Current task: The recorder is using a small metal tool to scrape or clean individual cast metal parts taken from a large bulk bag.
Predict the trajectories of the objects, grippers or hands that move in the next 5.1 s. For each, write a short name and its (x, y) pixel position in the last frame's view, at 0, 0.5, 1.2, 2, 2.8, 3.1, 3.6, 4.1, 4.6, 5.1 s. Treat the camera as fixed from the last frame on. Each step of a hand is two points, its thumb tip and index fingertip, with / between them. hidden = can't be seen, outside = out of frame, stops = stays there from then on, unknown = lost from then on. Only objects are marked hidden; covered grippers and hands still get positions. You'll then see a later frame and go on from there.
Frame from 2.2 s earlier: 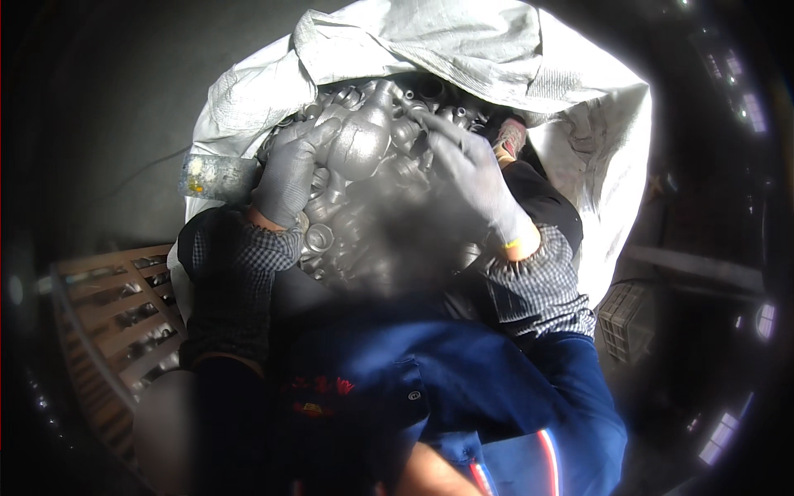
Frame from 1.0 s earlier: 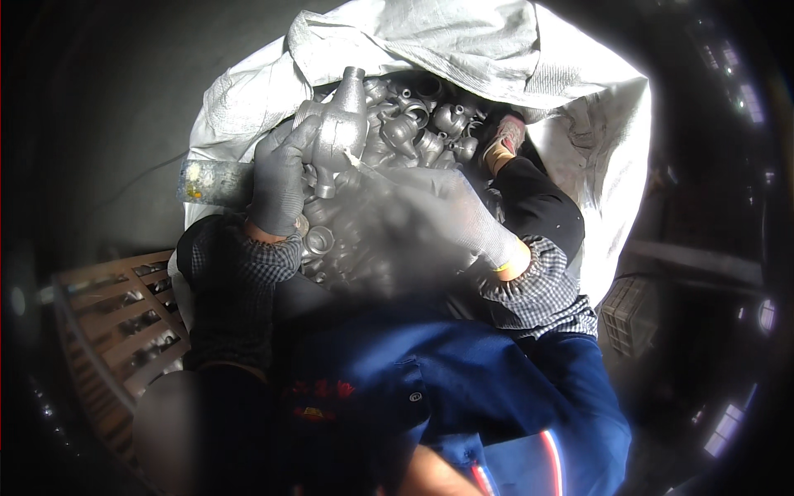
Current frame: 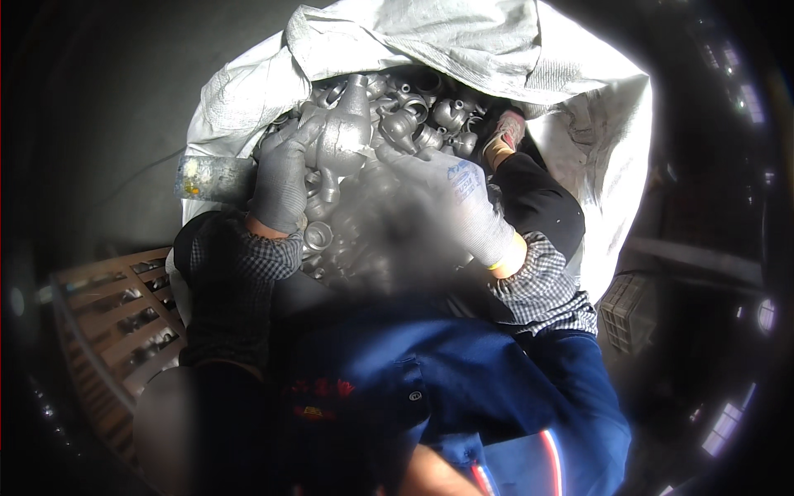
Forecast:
small flat metal scraper: (373, 154) (372, 154) (382, 158) (398, 110) (440, 85) (461, 84) (389, 131) (373, 146) stops
bulbous cast metal valve body: (344, 136) (344, 138) (343, 138) (354, 140) (378, 157) (394, 152) (352, 132) (347, 133) stops
left hand: (318, 121)/(332, 119) (320, 120)/(331, 118) (320, 120)/(334, 120) (333, 123)/(348, 119) (349, 129)/(368, 123) (359, 139)/(371, 129) (324, 129)/(344, 119) (318, 131)/(335, 123) stops
right hand: (407, 181)/(386, 152) (411, 181)/(389, 153) (407, 178)/(393, 151) (367, 139)/(377, 111) (405, 106)/(397, 112) (421, 102)/(412, 110) (417, 161)/(401, 122) (408, 181)/(386, 142) (418, 178)/(394, 143) (416, 179)/(392, 144)

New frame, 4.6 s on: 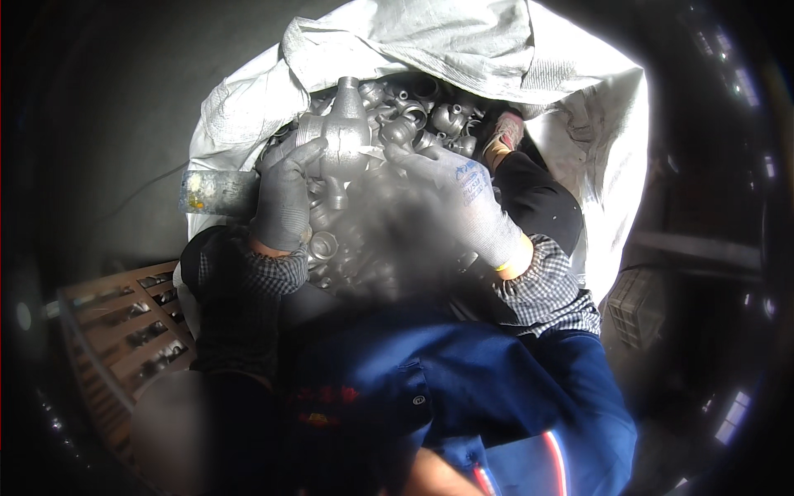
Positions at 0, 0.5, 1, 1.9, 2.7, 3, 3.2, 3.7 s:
small flat metal scraper: (376, 153) (375, 156) (378, 148) (358, 178) (447, 88) (474, 93) (478, 94) (471, 89)
bulbous cast metal valve body: (342, 143) (341, 142) (344, 144) (352, 154) (380, 161) (396, 139) (398, 134) (384, 125)
left hand: (319, 139)/(334, 127) (320, 144)/(335, 129) (321, 143)/(335, 128) (322, 133)/(343, 127) (347, 132)/(365, 115) (394, 189)/(385, 115) (396, 193)/(402, 140) (317, 128)/(333, 113)
right hand: (419, 185)/(393, 152) (416, 186)/(391, 153) (419, 181)/(395, 148) (373, 190)/(360, 147) (416, 112)/(408, 125) (441, 100)/(437, 114) (445, 99)/(440, 113) (438, 106)/(429, 110)

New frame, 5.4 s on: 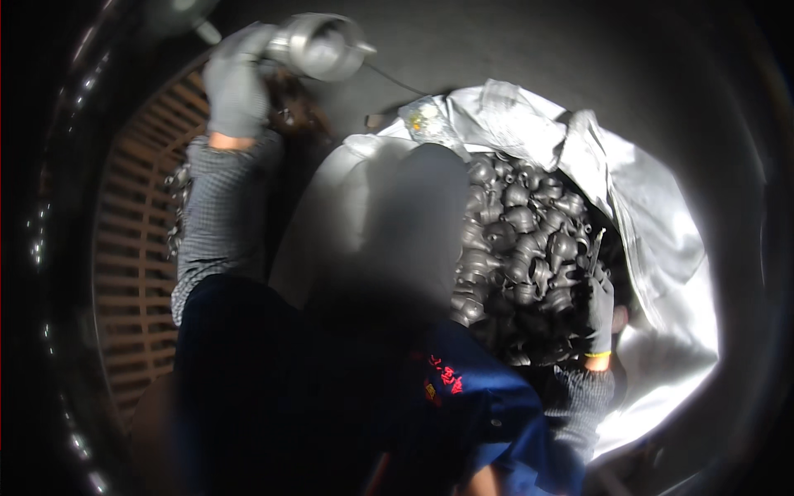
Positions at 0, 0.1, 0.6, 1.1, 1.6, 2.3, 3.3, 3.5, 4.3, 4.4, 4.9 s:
small flat metal scraper: (595, 254) (592, 255) (582, 256) (590, 261) (587, 272) (613, 258) (640, 257) (643, 256) (610, 262) (619, 265) (631, 276)
bulbous cast metal valve body: (323, 47) (220, 48) hidden hidden hidden hidden hidden hidden hidden hidden hidden
bulbous cast metal valve body: hidden hidden hidden hidden hidden (555, 216) (587, 253) (589, 255) (589, 209) (589, 210) (594, 219)
left hand: (274, 45)/(276, 27) (190, 68)/(189, 41) (200, 78)/(201, 62) (498, 188)/(504, 184) (474, 215)/(470, 202) (540, 201)/(548, 195) (577, 269)/(601, 230) (582, 267)/(604, 230) (568, 174)/(588, 188) (571, 178)/(589, 190) (574, 190)/(589, 199)
right hand: (578, 284)/(574, 271) (580, 283)/(575, 270) (574, 271)/(569, 262) (581, 284)/(575, 269) (579, 287)/(572, 275) (595, 268)/(590, 261) (612, 256)/(617, 244) (617, 254)/(621, 240) (577, 265)/(571, 256) (581, 266)/(580, 255) (599, 268)/(610, 251)

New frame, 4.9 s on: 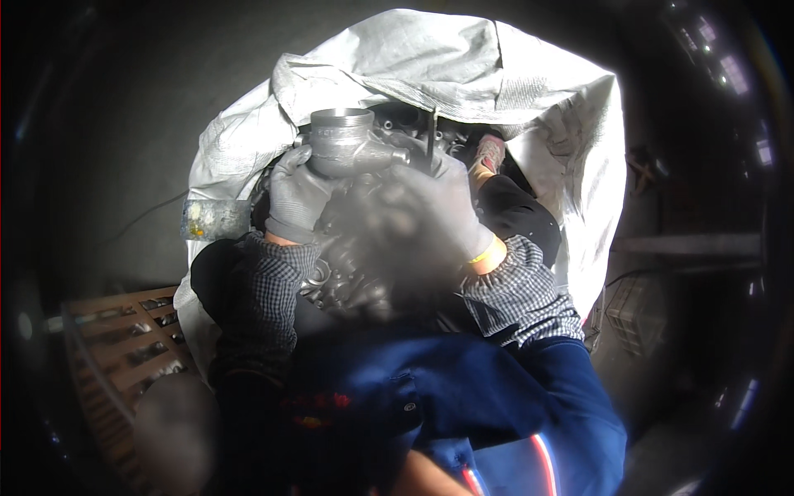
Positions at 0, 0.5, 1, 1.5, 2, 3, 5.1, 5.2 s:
small flat metal scraper: (432, 136) (420, 150) (407, 164) (399, 169) (416, 144) (427, 133) (396, 149) (401, 149)
bulbous cast metal valve body: (344, 144) (353, 154) (336, 159) (333, 162) (333, 152) (348, 153) hidden hidden
left hand: (303, 148)/(329, 131) (313, 149)/(344, 133) (301, 146)/(339, 136) (293, 143)/(329, 133) (289, 135)/(308, 125) (297, 139)/(303, 126) (60, 289)/(61, 270) (184, 201)/(185, 183)
right hand: (393, 173)/(390, 144) (378, 204)/(374, 158) (380, 194)/(374, 162) (374, 197)/(371, 170) (387, 186)/(376, 170) (406, 153)/(398, 166) (404, 181)/(391, 178) (408, 180)/(396, 175)

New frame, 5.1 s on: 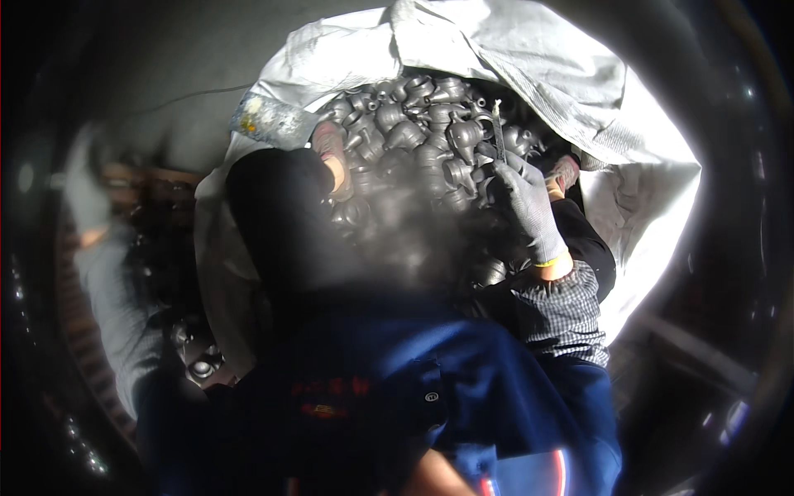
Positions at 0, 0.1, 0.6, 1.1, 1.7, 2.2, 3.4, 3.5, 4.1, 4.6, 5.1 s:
small flat metal scraper: (499, 133) (505, 136) (530, 170) (530, 173) (521, 133) (555, 122) (521, 117) (519, 116) (528, 126) (564, 125) (553, 122)
bulbous cast metal valve body: hidden hidden hidden hidden (456, 133) (477, 156) (454, 119) (456, 126) (460, 130) (470, 117) (467, 118)
left hand: (83, 145)/(91, 126) (259, 92)/(268, 74) (350, 139)/(346, 140) (346, 145)/(342, 144) (444, 110)/(456, 114) (451, 117)/(466, 118) (429, 88)/(456, 93) (434, 90)/(459, 95) (430, 94)/(457, 99) (416, 90)/(424, 85) (424, 100)/(436, 91)
right hand: (495, 166)/(482, 158) (501, 168)/(488, 157) (515, 188)/(503, 183) (513, 188)/(502, 188) (503, 159)/(511, 143) (527, 140)/(514, 137) (471, 151)/(486, 126) (486, 144)/(490, 132) (502, 141)/(503, 135) (530, 134)/(522, 128) (520, 141)/(515, 136)

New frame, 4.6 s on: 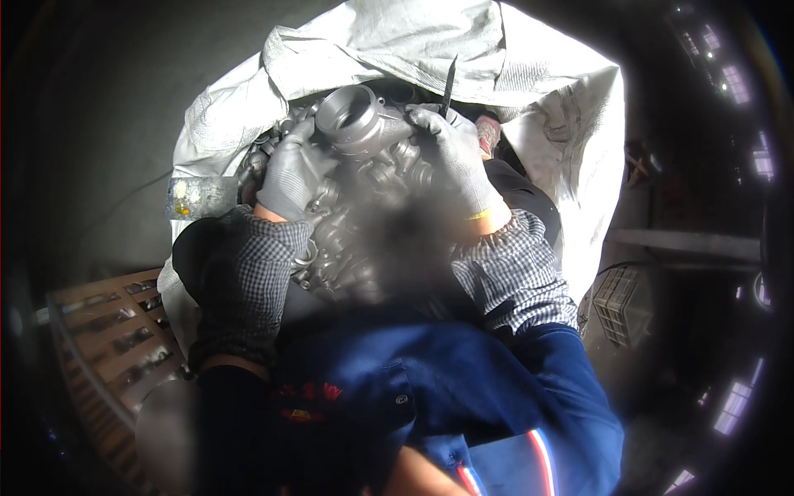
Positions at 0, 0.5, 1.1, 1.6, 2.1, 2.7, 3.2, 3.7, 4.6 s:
small flat metal scraper: (448, 88) (438, 91) (431, 95) (388, 99) (343, 141) (343, 158) (353, 156) (345, 143) hidden
bulbous cast metal valve body: (356, 123) (354, 125) (352, 114) (322, 132) (319, 135) (320, 136) (326, 138) (327, 143) (316, 140)
left hand: (297, 120)/(307, 112) (308, 125)/(317, 112) (297, 110)/(295, 91) (280, 108)/(307, 100) (287, 109)/(304, 103) (288, 113)/(306, 102) (305, 116)/(309, 100) (305, 122)/(308, 108) (283, 111)/(315, 115)
right hand: (416, 112)/(409, 110) (413, 123)/(408, 120) (413, 124)/(395, 126) (399, 135)/(393, 112) (381, 177)/(365, 142) (373, 184)/(359, 159) (381, 175)/(363, 160) (376, 175)/(362, 143) (572, 283)/(572, 273)

